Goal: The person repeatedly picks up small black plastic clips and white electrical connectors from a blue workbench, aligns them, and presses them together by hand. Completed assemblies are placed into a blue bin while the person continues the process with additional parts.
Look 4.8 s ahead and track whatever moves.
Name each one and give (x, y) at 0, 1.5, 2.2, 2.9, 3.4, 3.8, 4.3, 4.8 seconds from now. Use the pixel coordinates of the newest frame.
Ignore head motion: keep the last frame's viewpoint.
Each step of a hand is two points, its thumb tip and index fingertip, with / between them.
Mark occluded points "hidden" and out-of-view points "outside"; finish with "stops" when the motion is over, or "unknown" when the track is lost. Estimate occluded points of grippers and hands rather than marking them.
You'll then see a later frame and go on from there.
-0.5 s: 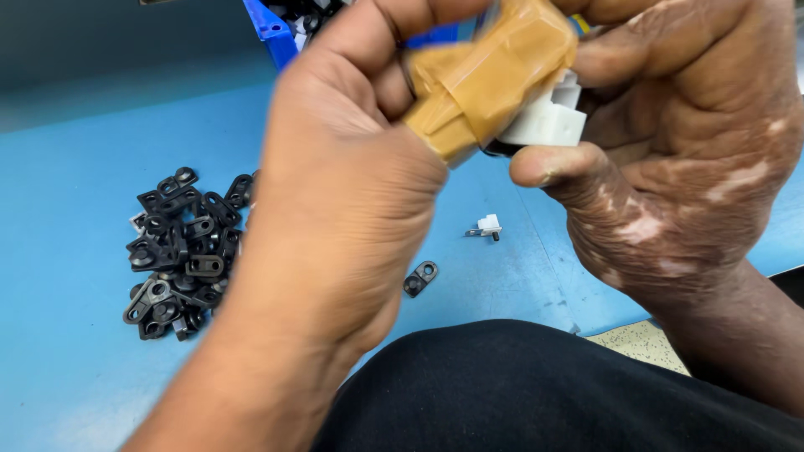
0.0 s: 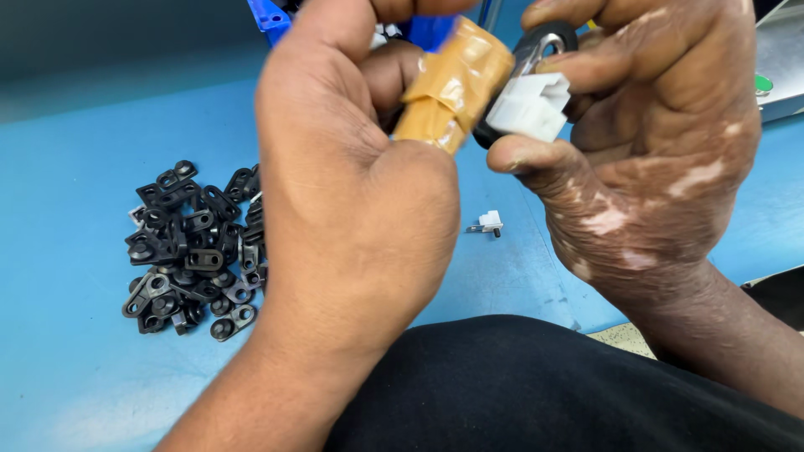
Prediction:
white electrical connector: (489, 222) (466, 167) (472, 142) (485, 92) (493, 92) (521, 78) (555, 85) (496, 116)
black plastic clip: hidden (419, 202) (436, 171) (481, 156) (460, 155) (476, 145) (480, 97) hidden
left hand: (416, 161)/(450, 29) (390, 174)/(410, 178) (405, 167)/(432, 146) (450, 126)/(461, 69) (434, 132)/(432, 82) (465, 114)/(451, 53) (458, 98)/(447, 47) (458, 83)/outside
right hand: (501, 163)/(594, 52) (479, 190)/(489, 143) (477, 164)/(484, 120) (486, 128)/(480, 89) (470, 142)/(506, 72) (493, 126)/(548, 43) (511, 115)/(527, 87) (485, 139)/(520, 76)

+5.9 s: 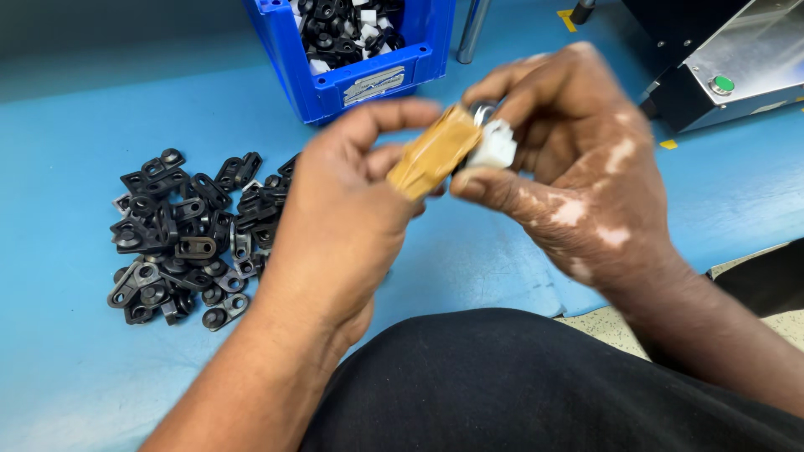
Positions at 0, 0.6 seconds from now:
left hand: (413, 205)/(424, 139) (187, 247)/(190, 223)
right hand: (443, 173)/(486, 105) (451, 142)/(482, 72)

